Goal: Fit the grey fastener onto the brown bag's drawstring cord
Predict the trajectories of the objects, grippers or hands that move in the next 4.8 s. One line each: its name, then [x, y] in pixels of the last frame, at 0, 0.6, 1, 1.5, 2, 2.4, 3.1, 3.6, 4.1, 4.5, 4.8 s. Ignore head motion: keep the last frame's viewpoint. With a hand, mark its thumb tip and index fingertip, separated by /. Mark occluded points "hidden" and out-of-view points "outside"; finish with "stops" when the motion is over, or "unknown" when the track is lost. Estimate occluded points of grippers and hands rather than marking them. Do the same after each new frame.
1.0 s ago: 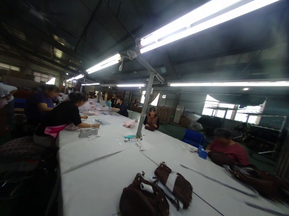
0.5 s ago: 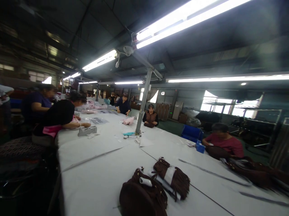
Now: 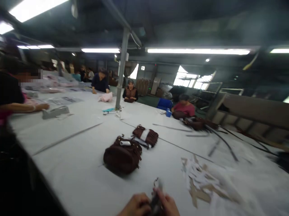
brown strap in grey translucent sleeve: [156, 197] [160, 200] [162, 202] [168, 203] [170, 199] [167, 197] [168, 194] [169, 192] [170, 192] [168, 189] [168, 192]
left hand: [151, 201]/[151, 204] [148, 203]/[145, 210] [148, 204]/[145, 206] [147, 208]/[147, 204] [144, 196]/[144, 188] [151, 212]/[153, 203] [145, 190]/[149, 202] [149, 190]/[146, 197] [153, 196]/[147, 201] [150, 189]/[145, 192] [150, 190]/[144, 195]

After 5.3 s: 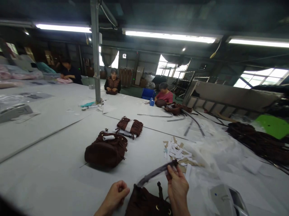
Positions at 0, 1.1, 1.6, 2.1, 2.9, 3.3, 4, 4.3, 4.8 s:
brown strap in grey translucent sleeve: [156, 172] [156, 179] [157, 182] [155, 181] [164, 179] [164, 188] [158, 176] [155, 171] [151, 165]
left hand: [133, 187]/[128, 188] [141, 180]/[135, 190] unknown
right hand: [167, 166]/[173, 163] [168, 171]/[173, 164] [169, 176]/[173, 170] [169, 177]/[172, 168] [180, 190]/[178, 183] [169, 202]/[165, 191] [156, 181]/[153, 176] [156, 174]/[154, 174] [156, 167]/[154, 167]

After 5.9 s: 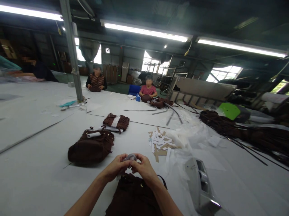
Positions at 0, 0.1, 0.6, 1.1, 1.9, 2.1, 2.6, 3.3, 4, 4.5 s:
brown strap in grey translucent sleeve: [130, 157] [130, 157] [130, 154] [130, 155] [127, 162] [126, 162] [127, 160] [129, 162] [130, 166] [125, 172]
left hand: [131, 160]/[131, 162] [128, 159]/[130, 159] [126, 158]/[130, 161] [124, 156]/[128, 156] [126, 157]/[126, 156] [124, 155]/[128, 158] [122, 156]/[132, 162] [126, 159]/[130, 166] [126, 166]/[129, 174] [123, 170]/[126, 169]
right hand: [130, 161]/[129, 158] [130, 159]/[130, 157] [131, 158]/[131, 156] [133, 156]/[134, 154] [125, 166]/[125, 164] [124, 167]/[125, 164] [126, 164]/[128, 160] [128, 163]/[128, 162] [131, 162]/[130, 161] [127, 168]/[126, 163]

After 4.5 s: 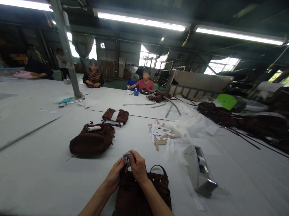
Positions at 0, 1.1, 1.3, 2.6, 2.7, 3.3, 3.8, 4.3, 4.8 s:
brown strap in grey translucent sleeve: [128, 158] [135, 174] [134, 166] [127, 166] [127, 165] [129, 164] [127, 164] [127, 162] [126, 165]
left hand: [125, 157]/[129, 156] [130, 173]/[132, 175] [131, 168]/[133, 174] [126, 163]/[128, 169] [125, 163]/[128, 169] [124, 160]/[127, 164] [121, 161]/[119, 163] [125, 162]/[127, 159] [123, 160]/[124, 167]
right hand: [129, 154]/[128, 151] [134, 185]/[131, 164] [133, 173]/[131, 164] [129, 165]/[124, 157] [128, 165]/[124, 159] [131, 165]/[126, 162] [131, 164]/[126, 161] [131, 162]/[127, 160] [131, 165]/[128, 166]

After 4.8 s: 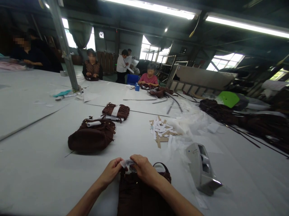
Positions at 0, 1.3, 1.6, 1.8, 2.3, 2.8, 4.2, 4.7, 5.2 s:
brown strap in grey translucent sleeve: [128, 164] [130, 161] [129, 162] [127, 161] [128, 163] [129, 165] [128, 165] [128, 173] [128, 181]
left hand: [126, 160]/[126, 167] [125, 160]/[129, 159] [126, 161]/[130, 161] [123, 161]/[124, 170] [125, 163]/[124, 172] [125, 162]/[124, 173] [127, 163]/[126, 174] unknown
right hand: [134, 164]/[131, 166] [131, 160]/[129, 154] [130, 161]/[128, 155] [132, 158]/[128, 151] [131, 165]/[126, 160] [130, 163]/[127, 158] [132, 168]/[126, 157] unknown

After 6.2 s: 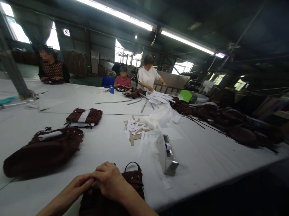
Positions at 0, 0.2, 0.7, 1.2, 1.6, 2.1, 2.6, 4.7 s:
brown strap in grey translucent sleeve: hidden hidden [90, 164] [87, 163] [88, 163] [91, 166] [91, 168] [103, 169]
small cardboard strip: hidden hidden [129, 131] [129, 133] [114, 150] [94, 173] [93, 171] hidden
left hand: [97, 178]/[99, 184] [96, 181]/[98, 189] [85, 163]/[83, 176] [83, 164]/[89, 163] [85, 165]/[91, 162] [87, 168]/[93, 168] [87, 169]/[91, 173] [96, 174]/[96, 178]
right hand: [94, 184]/[91, 179] [93, 186]/[89, 181] [129, 132]/[129, 134] [131, 137]/[132, 137] [117, 151]/[118, 158] [101, 174]/[97, 179] [93, 170]/[92, 179] unknown

